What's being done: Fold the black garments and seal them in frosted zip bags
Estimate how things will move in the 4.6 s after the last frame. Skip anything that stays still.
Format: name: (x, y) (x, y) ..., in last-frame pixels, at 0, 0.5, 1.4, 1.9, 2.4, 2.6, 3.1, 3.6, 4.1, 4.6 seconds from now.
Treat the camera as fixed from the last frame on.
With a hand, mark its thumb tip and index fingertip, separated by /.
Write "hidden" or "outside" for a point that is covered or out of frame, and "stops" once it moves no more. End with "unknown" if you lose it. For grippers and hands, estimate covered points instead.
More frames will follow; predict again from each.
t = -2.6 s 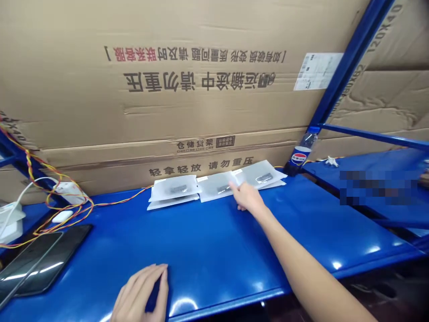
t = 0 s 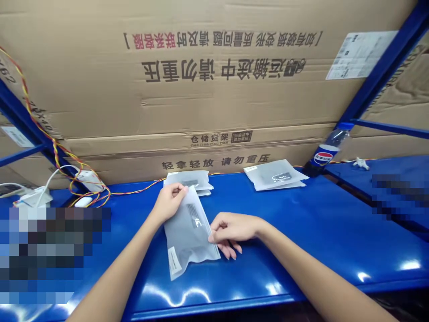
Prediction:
frosted zip bag: (190, 233) (191, 231) (172, 242) (138, 240) stops
black garment: hidden hidden (232, 226) (241, 239) (272, 238) (255, 240) (239, 224) (249, 254) (247, 257) (237, 252)
left hand: (190, 187)/(184, 197) (190, 187)/(184, 197) (167, 198)/(166, 203) (206, 237)/(206, 234) (252, 246)/(252, 231) (239, 247)/(237, 232) (203, 224)/(199, 221) (212, 298)/(220, 297) (226, 240)/(226, 242) (221, 202)/(215, 205)
right hand: (206, 245)/(222, 252) (205, 212)/(206, 216) (235, 218)/(246, 205) (241, 246)/(236, 242) (289, 231)/(292, 219) (267, 235)/(264, 223) (284, 216)/(289, 212) (330, 259)/(316, 257) (288, 239)/(277, 235) (256, 193)/(258, 197)

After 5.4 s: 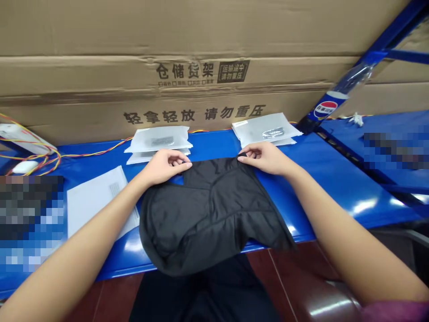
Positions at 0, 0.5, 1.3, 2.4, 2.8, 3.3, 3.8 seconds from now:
black garment: (209, 213) (210, 214) (217, 225) (220, 204) (216, 201) (225, 200) (205, 205)
left hand: (194, 166)/(190, 168) (195, 166)/(190, 167) (198, 233)/(199, 221) (157, 222)/(165, 219) (157, 227)/(163, 228) (156, 227)/(163, 228) (128, 215)/(135, 211)
right hand: (237, 160)/(238, 160) (236, 163)/(238, 159) (274, 207)/(265, 199) (264, 178)/(267, 181) (247, 182)/(250, 179) (257, 189)/(267, 196) (187, 221)/(193, 202)

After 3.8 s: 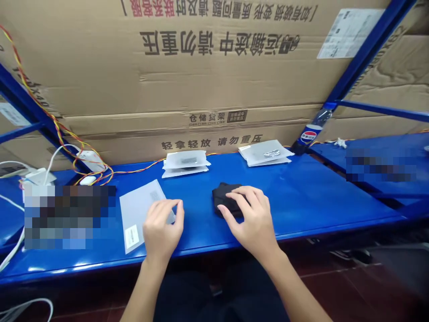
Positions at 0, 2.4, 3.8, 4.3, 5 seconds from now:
frosted zip bag: (142, 213) (201, 230) (215, 182) (224, 157) (224, 157)
frosted zip bag: (265, 152) (265, 152) (265, 152) (260, 150) (247, 158)
right hand: (217, 209)/(219, 198) (238, 249)/(223, 243) (230, 174)/(216, 170) (267, 146)/(272, 143) (260, 132)/(255, 139)

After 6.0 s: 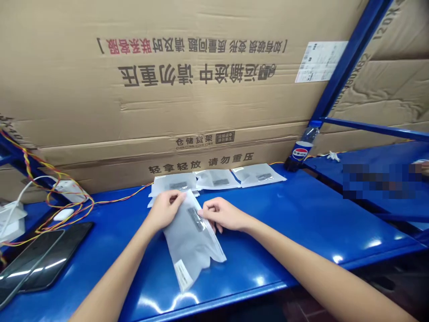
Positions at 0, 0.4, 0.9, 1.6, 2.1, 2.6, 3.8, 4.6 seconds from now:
frosted zip bag: (191, 238) (177, 229) (193, 246) (197, 246) (169, 252) (161, 245) stops
black garment: hidden hidden hidden (208, 208) (220, 227) (239, 224) (249, 238) (249, 248)
left hand: (188, 195)/(180, 208) (175, 189)/(170, 201) (190, 199)/(186, 212) (191, 196)/(188, 212) (180, 199)/(177, 204) (216, 231)/(220, 216) (222, 280)/(217, 290) (222, 255)/(218, 250)
right hand: (193, 215)/(208, 222) (194, 216)/(202, 222) (198, 220)/(203, 221) (203, 209)/(212, 214) (219, 240)/(231, 216) (264, 213)/(273, 207) (329, 242)/(325, 249) (301, 239)/(298, 237)

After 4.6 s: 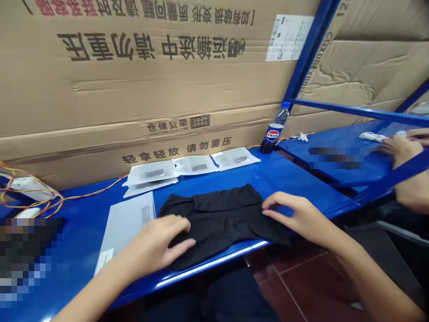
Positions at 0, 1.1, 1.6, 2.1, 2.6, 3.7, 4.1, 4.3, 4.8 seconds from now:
black garment: (218, 224) (205, 228) (206, 230) (207, 235) (202, 237) (218, 211) (197, 226) (205, 222) (181, 226)
left hand: (192, 233)/(189, 230) (185, 189)/(180, 193) (185, 192)/(181, 192) (184, 221)/(186, 220) (147, 303)/(159, 291) (164, 263)/(172, 257) (157, 253)/(164, 251) (159, 255)/(165, 253) (156, 258)/(163, 261)
right hand: (262, 211)/(261, 210) (221, 180)/(229, 180) (223, 179)/(224, 177) (246, 196)/(242, 195) (276, 234)/(265, 232) (243, 178)/(246, 175) (231, 203)/(240, 202) (230, 205)/(239, 209) (164, 244)/(158, 242)

